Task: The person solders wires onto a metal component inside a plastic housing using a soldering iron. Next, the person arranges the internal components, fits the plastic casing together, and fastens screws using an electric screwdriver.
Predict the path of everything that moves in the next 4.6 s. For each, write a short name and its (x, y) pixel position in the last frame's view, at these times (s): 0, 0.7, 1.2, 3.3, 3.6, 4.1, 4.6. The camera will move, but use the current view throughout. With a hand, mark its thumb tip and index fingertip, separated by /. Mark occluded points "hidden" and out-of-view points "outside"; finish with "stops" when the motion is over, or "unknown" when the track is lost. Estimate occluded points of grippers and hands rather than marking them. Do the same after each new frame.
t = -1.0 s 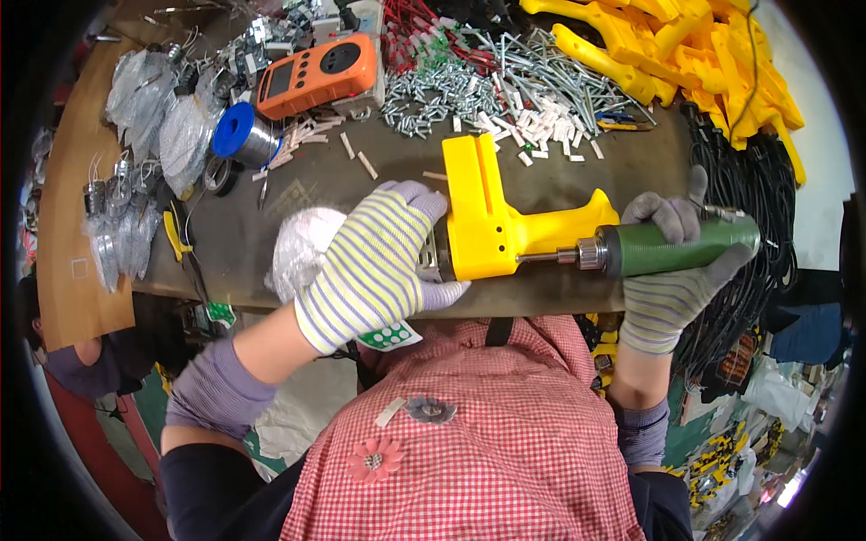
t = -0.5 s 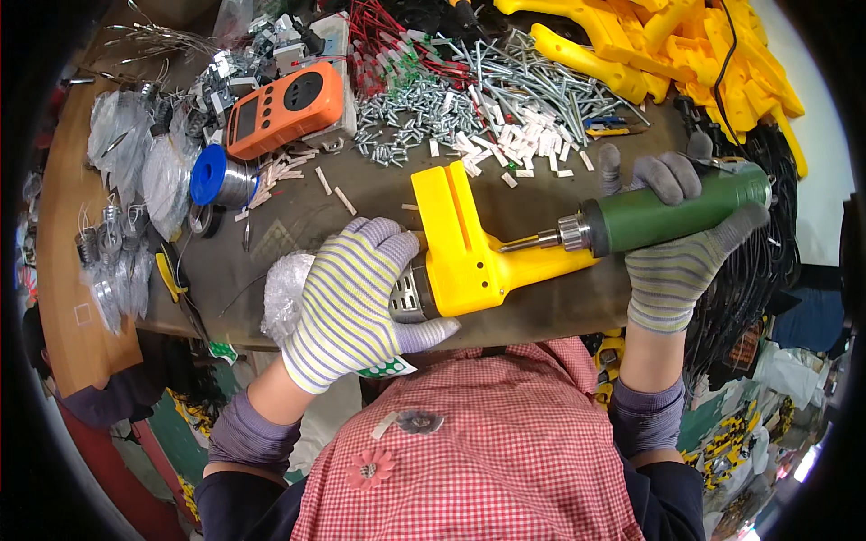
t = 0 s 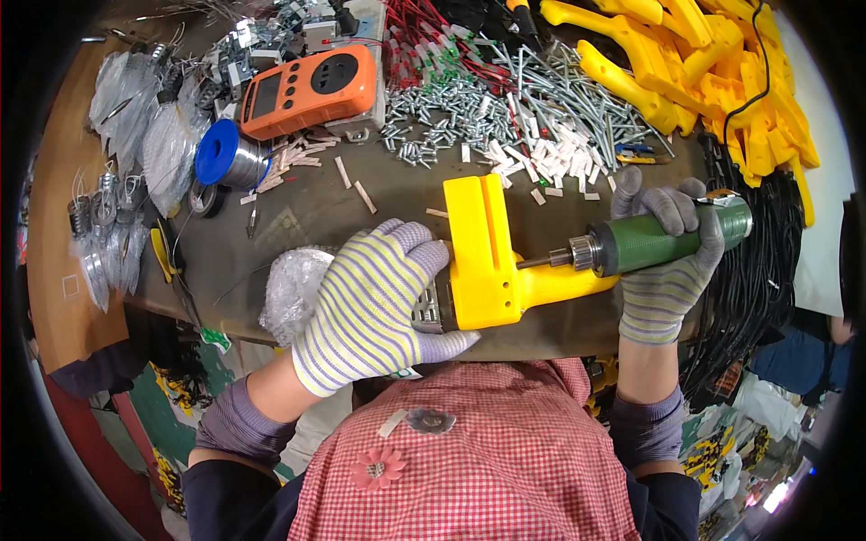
green electric screwdriver: (652, 239) (675, 272) (663, 289) (658, 293) (660, 282) (657, 240) (650, 236)
left hand: (465, 332)/(441, 256) (447, 328)/(432, 250) (451, 327)/(435, 250) (452, 324)/(441, 255) (458, 323)/(437, 255) (455, 329)/(423, 258) (462, 327)/(437, 256)
right hand: (718, 212)/(703, 189) (770, 287)/(726, 197) (752, 291)/(725, 248) (749, 287)/(719, 258) (764, 284)/(733, 239) (751, 224)/(724, 187) (725, 221)/(712, 189)

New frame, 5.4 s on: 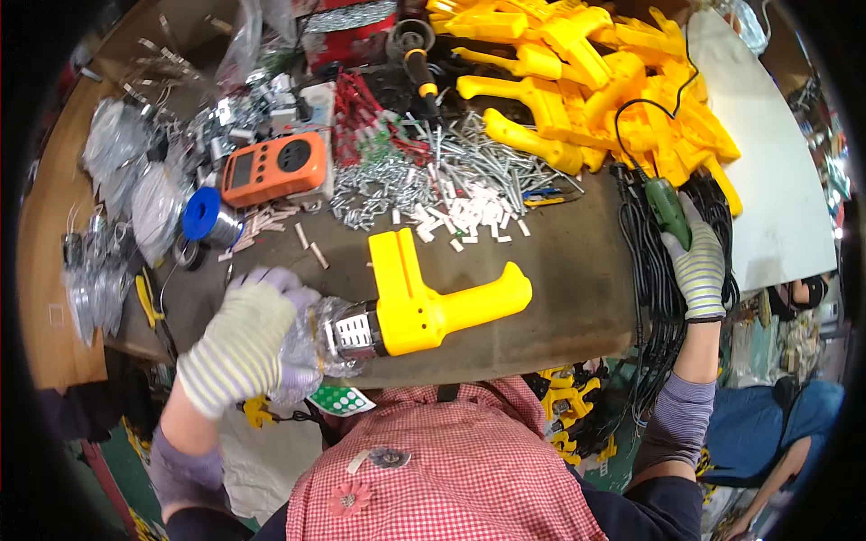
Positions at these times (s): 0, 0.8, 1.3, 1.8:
yellow plastic housing with bubble-wrapped metal heating head: (402, 322) (442, 326) (433, 325) (433, 325)
left hand: (309, 378)/(309, 302) (354, 374)/(348, 356) (385, 289)/(370, 273) (390, 266)/(378, 252)
right hand: (667, 238)/(680, 191) (455, 189)/(463, 178) (457, 192)/(475, 179) (470, 177)/(474, 156)

